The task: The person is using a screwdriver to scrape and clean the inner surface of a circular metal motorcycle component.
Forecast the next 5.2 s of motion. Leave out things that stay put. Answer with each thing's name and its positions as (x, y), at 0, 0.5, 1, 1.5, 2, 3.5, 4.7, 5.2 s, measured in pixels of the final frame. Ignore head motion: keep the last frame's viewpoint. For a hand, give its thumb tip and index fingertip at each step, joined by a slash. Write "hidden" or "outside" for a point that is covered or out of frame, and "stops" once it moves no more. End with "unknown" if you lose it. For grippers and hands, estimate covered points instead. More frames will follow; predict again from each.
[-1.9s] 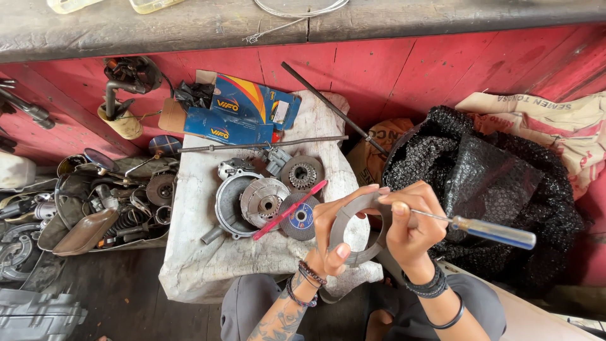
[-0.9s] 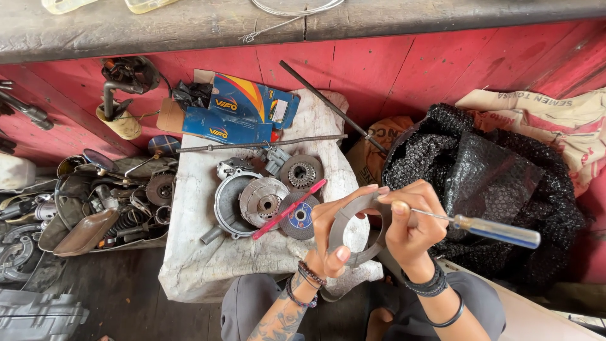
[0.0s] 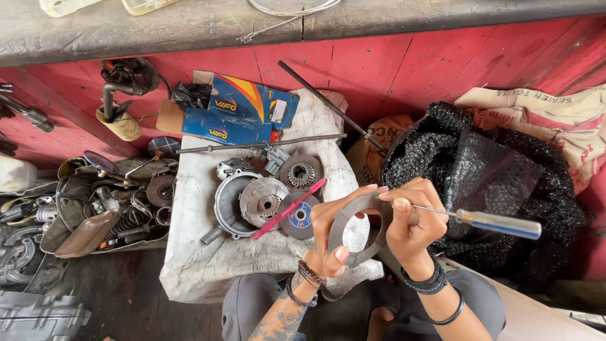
screwdriver with clear blue handle: (462, 216) (456, 221) (460, 222) (459, 221) (455, 224) (453, 227) (451, 226) (453, 222)

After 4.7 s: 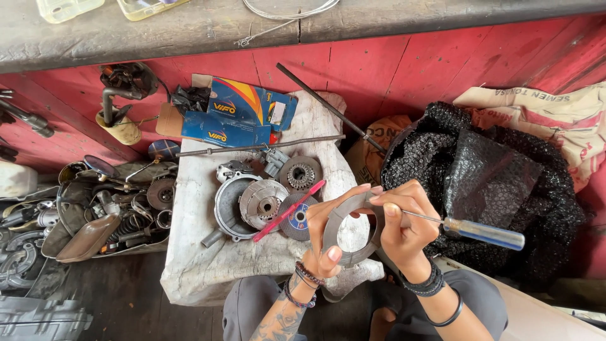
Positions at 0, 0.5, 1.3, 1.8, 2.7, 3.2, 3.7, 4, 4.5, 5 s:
screwdriver with clear blue handle: (450, 224) (451, 221) (452, 222) (456, 218) (459, 220) (450, 225) (448, 223) (450, 222) (453, 217) (459, 211)
left hand: (343, 258)/(373, 187) (343, 258)/(373, 188) (345, 259)/(374, 187) (346, 257)/(375, 187) (346, 257)/(375, 191) (340, 256)/(374, 189) (340, 256)/(374, 189) (342, 256)/(373, 188) (350, 253)/(377, 189) (353, 251)/(375, 197)

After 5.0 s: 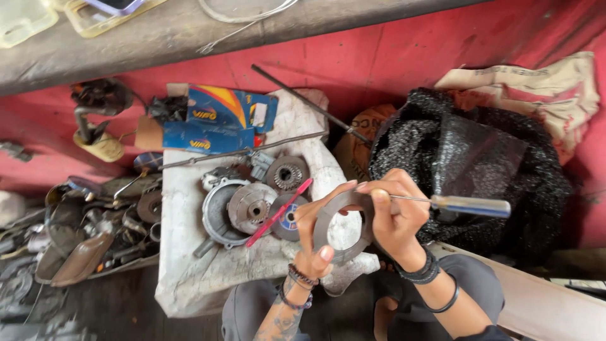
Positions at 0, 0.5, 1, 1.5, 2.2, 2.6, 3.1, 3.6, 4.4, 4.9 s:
screwdriver with clear blue handle: (437, 202) (428, 208) (428, 207) (429, 209) (426, 216) (428, 213) (430, 214) (425, 215) (427, 216) (432, 215)
left hand: (334, 253)/(355, 195) (325, 257)/(353, 184) stops
right hand: (374, 189)/(361, 192) (369, 195)/(354, 197) (370, 194)/(355, 196) (371, 193)/(355, 193) (366, 200)/(352, 195) (368, 198)/(353, 193) (370, 195)/(355, 191) (368, 197)/(352, 195) (369, 198)/(354, 196) (372, 194)/(357, 193)

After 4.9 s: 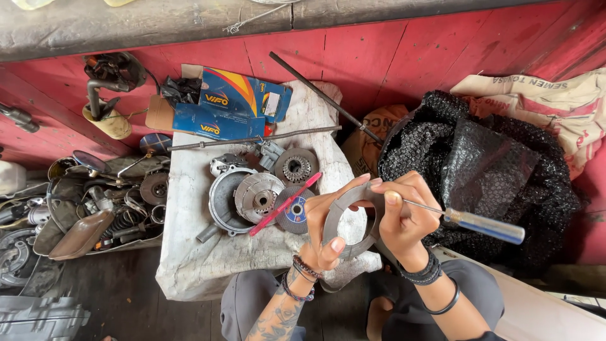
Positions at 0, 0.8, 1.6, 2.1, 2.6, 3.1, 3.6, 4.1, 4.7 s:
gray ring-shaped clutch plate: (353, 221) (354, 220) (355, 222) (351, 220) (350, 223) (351, 217) (355, 214) (362, 206) (365, 201)
screwdriver with clear blue handle: (451, 215) (451, 215) (451, 215) (446, 214) (503, 216) (491, 216) (451, 222) (415, 238) (413, 233)
left hand: (346, 250)/(370, 177) (346, 248)/(371, 179) (348, 246)/(371, 180) (344, 245)/(372, 178) (322, 226)/(371, 188) (317, 220)/(366, 182) (320, 208)/(371, 181) (312, 172)/(363, 163) (362, 239)/(362, 171)
right hand: (391, 189)/(373, 187) (391, 192)/(373, 189) (395, 187)/(377, 185) (386, 196)/(369, 194) (460, 192)/(421, 189) (452, 173)/(434, 173) (412, 184)/(397, 178) (402, 199)/(393, 188) (399, 190)/(385, 184)

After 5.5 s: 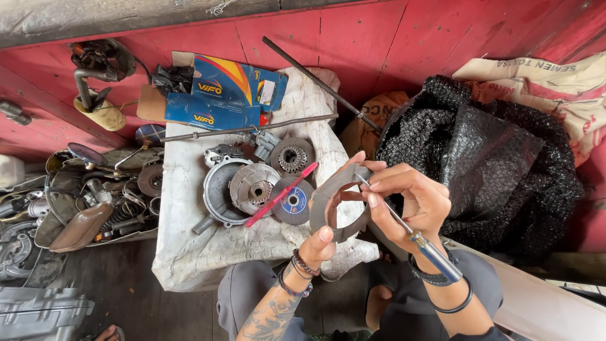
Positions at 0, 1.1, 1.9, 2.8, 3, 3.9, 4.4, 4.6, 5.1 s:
gray ring-shaped clutch plate: (342, 203) (336, 199) (330, 197) (332, 199) stops
screwdriver with clear blue handle: (410, 230) (418, 220) (408, 222) (403, 222) (406, 221) (408, 226) (411, 221) (411, 229) (414, 222)
left hand: (330, 233)/(363, 154) (315, 205)/(363, 157) (310, 203)/(356, 167) (318, 209)/(361, 170) (322, 212)/(359, 168) (322, 214)/(356, 172) stops

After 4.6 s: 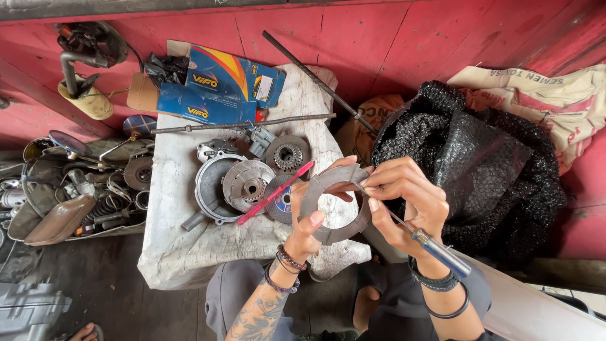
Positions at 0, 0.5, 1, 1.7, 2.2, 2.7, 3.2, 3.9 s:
screwdriver with clear blue handle: (415, 233) (418, 226) (429, 229) (419, 229) (419, 227) (418, 226) (418, 233) (419, 231)
left hand: (327, 216)/(360, 173) (328, 219)/(360, 174) (324, 228)/(363, 174) (336, 234)/(363, 172) stops
right hand: (369, 194)/(367, 196) (371, 191)/(369, 191) (376, 200)/(375, 198) (379, 191)/(377, 190) (380, 188)/(377, 187) (381, 187)/(379, 185) (382, 192)/(381, 190) (380, 190)/(379, 191)

